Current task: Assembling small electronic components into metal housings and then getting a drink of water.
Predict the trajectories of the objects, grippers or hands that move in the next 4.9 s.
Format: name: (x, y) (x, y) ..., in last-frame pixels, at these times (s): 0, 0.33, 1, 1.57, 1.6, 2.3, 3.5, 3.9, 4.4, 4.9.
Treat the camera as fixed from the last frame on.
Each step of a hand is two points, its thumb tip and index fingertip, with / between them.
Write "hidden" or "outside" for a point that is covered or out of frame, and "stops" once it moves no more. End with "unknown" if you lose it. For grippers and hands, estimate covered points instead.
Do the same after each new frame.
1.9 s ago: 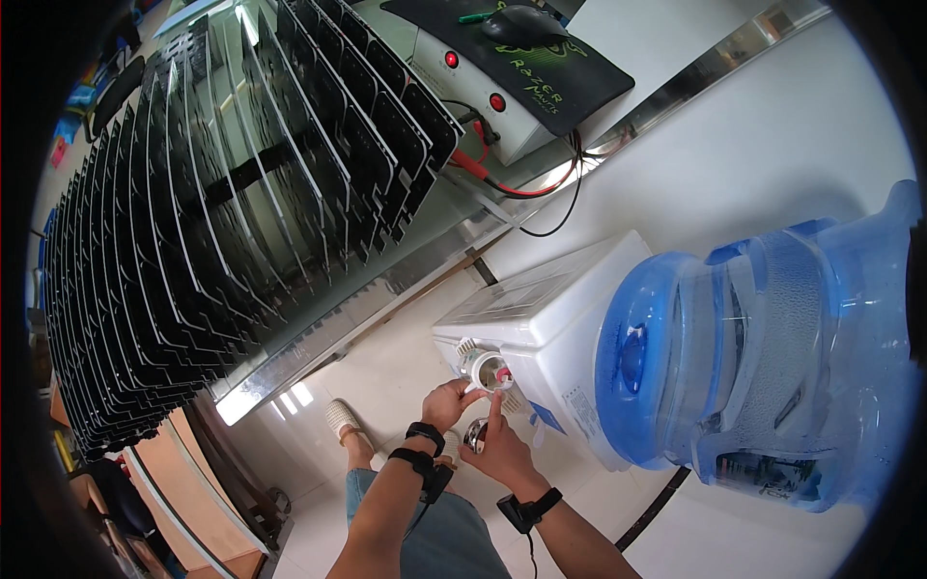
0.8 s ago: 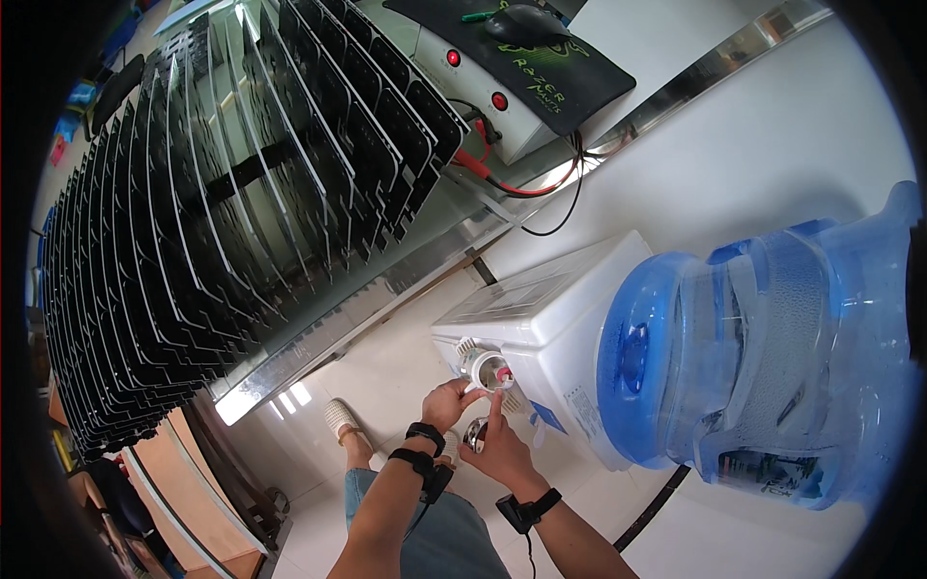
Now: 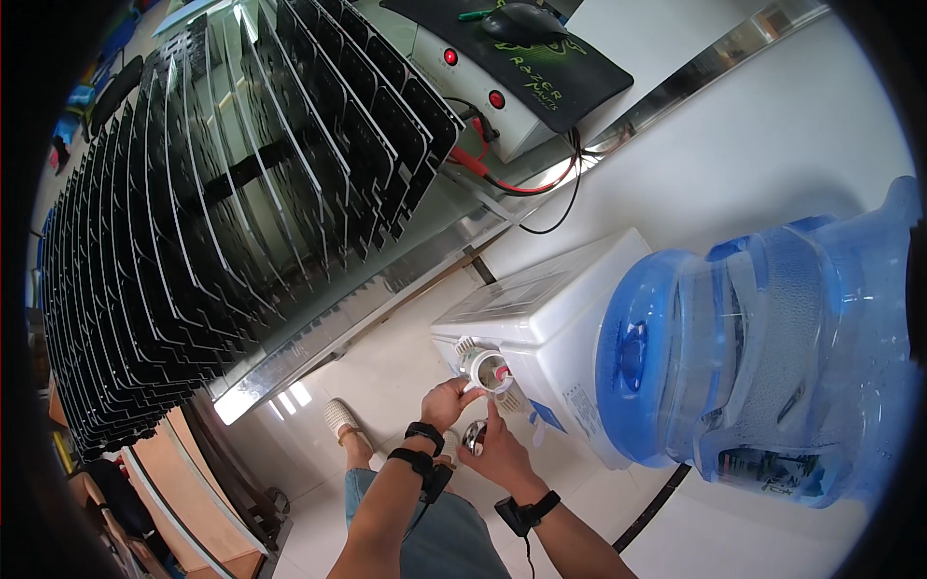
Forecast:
white mug: (488, 371) (488, 371) (486, 370) (488, 370) (489, 370) (459, 397) (450, 553) (450, 561) outside outside
shiny mug lid: (475, 437) (470, 452) (480, 442) (483, 429) (483, 429) (483, 456) outside outside outside hidden
left hand: (484, 391)/(470, 391) (484, 391)/(470, 391) (484, 391)/(470, 392) (484, 391)/(471, 392) (484, 391)/(471, 392) (455, 419)/(447, 415) outside/(443, 577) outside outside unknown
right hand: (461, 452)/(496, 402) (456, 464)/(484, 423) (462, 455)/(492, 421) (465, 443)/(501, 399) (465, 442)/(502, 397) (464, 471)/(495, 431) outside outside outside unknown

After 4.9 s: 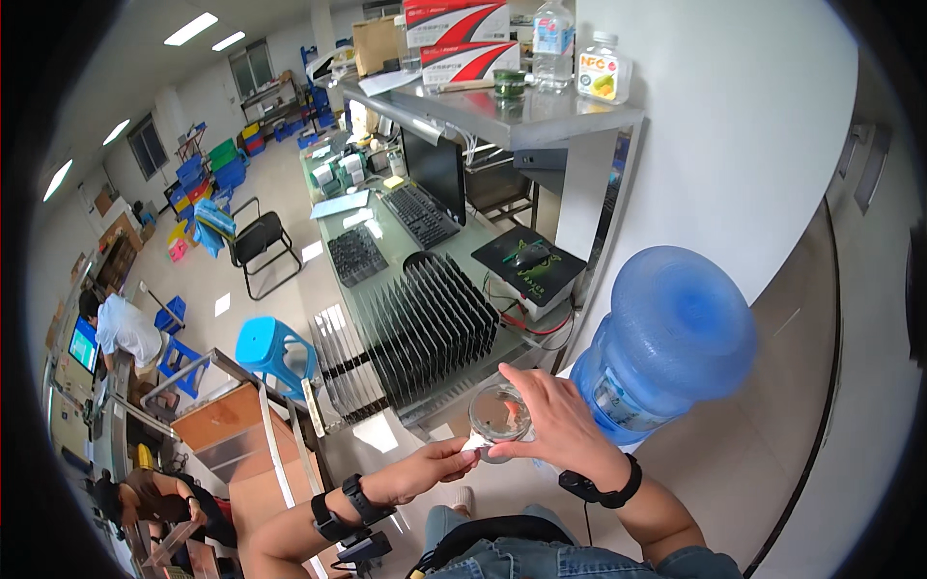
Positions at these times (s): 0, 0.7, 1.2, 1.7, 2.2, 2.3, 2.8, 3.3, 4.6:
white mug: (495, 430) (540, 382) (632, 70) (562, 75) (548, 63) stops
shiny mug lid: (501, 411) (561, 346) outside (561, 33) (548, 25) stops
left hand: (476, 452)/(483, 464) (487, 409)/(500, 427) (590, 32)/(597, 55) (551, 53)/(553, 60) (538, 49)/(533, 59) (532, 45)/(529, 52) (179, 307)/(219, 342) (113, 219)/(137, 238) (288, 113)/(290, 126)
right hand: (503, 444)/(511, 369) (575, 413)/(637, 305) (606, 492)/(595, 487) (635, 496)/(627, 488) (629, 494)/(620, 487) (624, 492)/(615, 485) (569, 503)/(572, 510) (512, 516)/(510, 518) (292, 464)/(308, 459)

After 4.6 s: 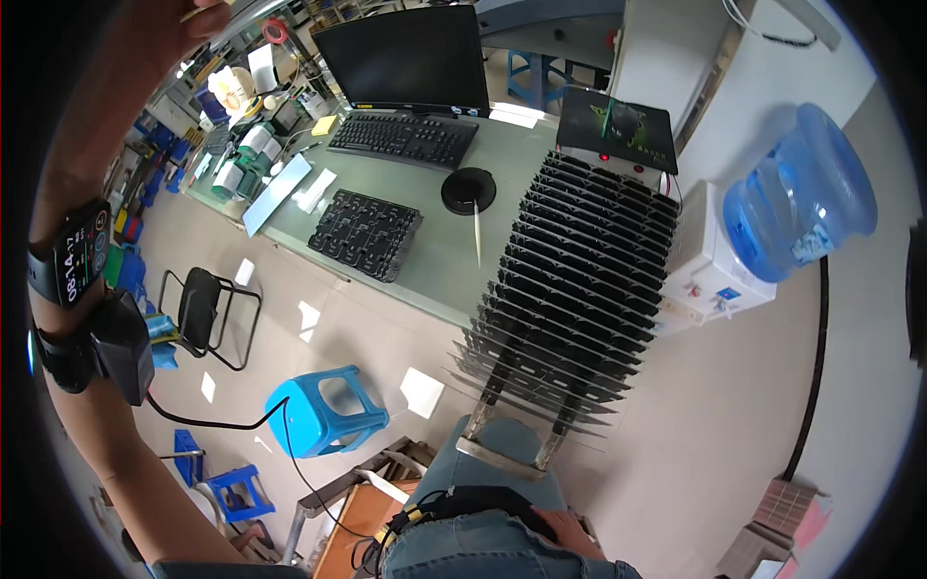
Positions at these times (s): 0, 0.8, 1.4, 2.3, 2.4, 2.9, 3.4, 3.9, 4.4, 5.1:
black armchair: (198, 311) (198, 311) (198, 311) (198, 311) (198, 311) (198, 311) (198, 311) (198, 311) (188, 280) hidden
left hand: outside (154, 26)/(169, 43) (250, 219)/(254, 235) (245, 372)/(250, 379) (231, 353)/(233, 363) (200, 306)/(208, 319) (186, 290)/(192, 296) (187, 267)/(192, 273) (191, 260)/(193, 273) (206, 236)/(206, 240)
right hand: (534, 534)/(536, 513) (452, 506)/(456, 475) (395, 434)/(413, 425) (327, 305)/(340, 305) (306, 293)/(320, 294) (213, 250)/(219, 257) (203, 236)/(207, 241) (228, 247)/(229, 251) (246, 270)/(250, 276) (211, 305)/(213, 316)

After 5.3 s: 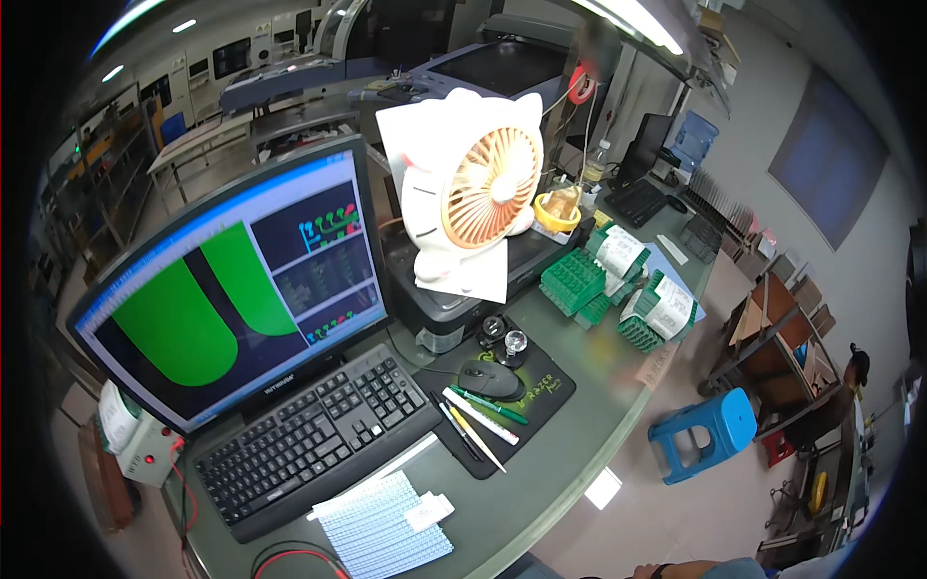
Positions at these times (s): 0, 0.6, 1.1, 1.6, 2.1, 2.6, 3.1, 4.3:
right hand: outside (647, 530)/(640, 537) (637, 520)/(630, 528) (590, 514)/(599, 518) (579, 539)/(571, 531) (707, 367)/(689, 350) (576, 114)/(576, 104) (469, 115)/(475, 99)

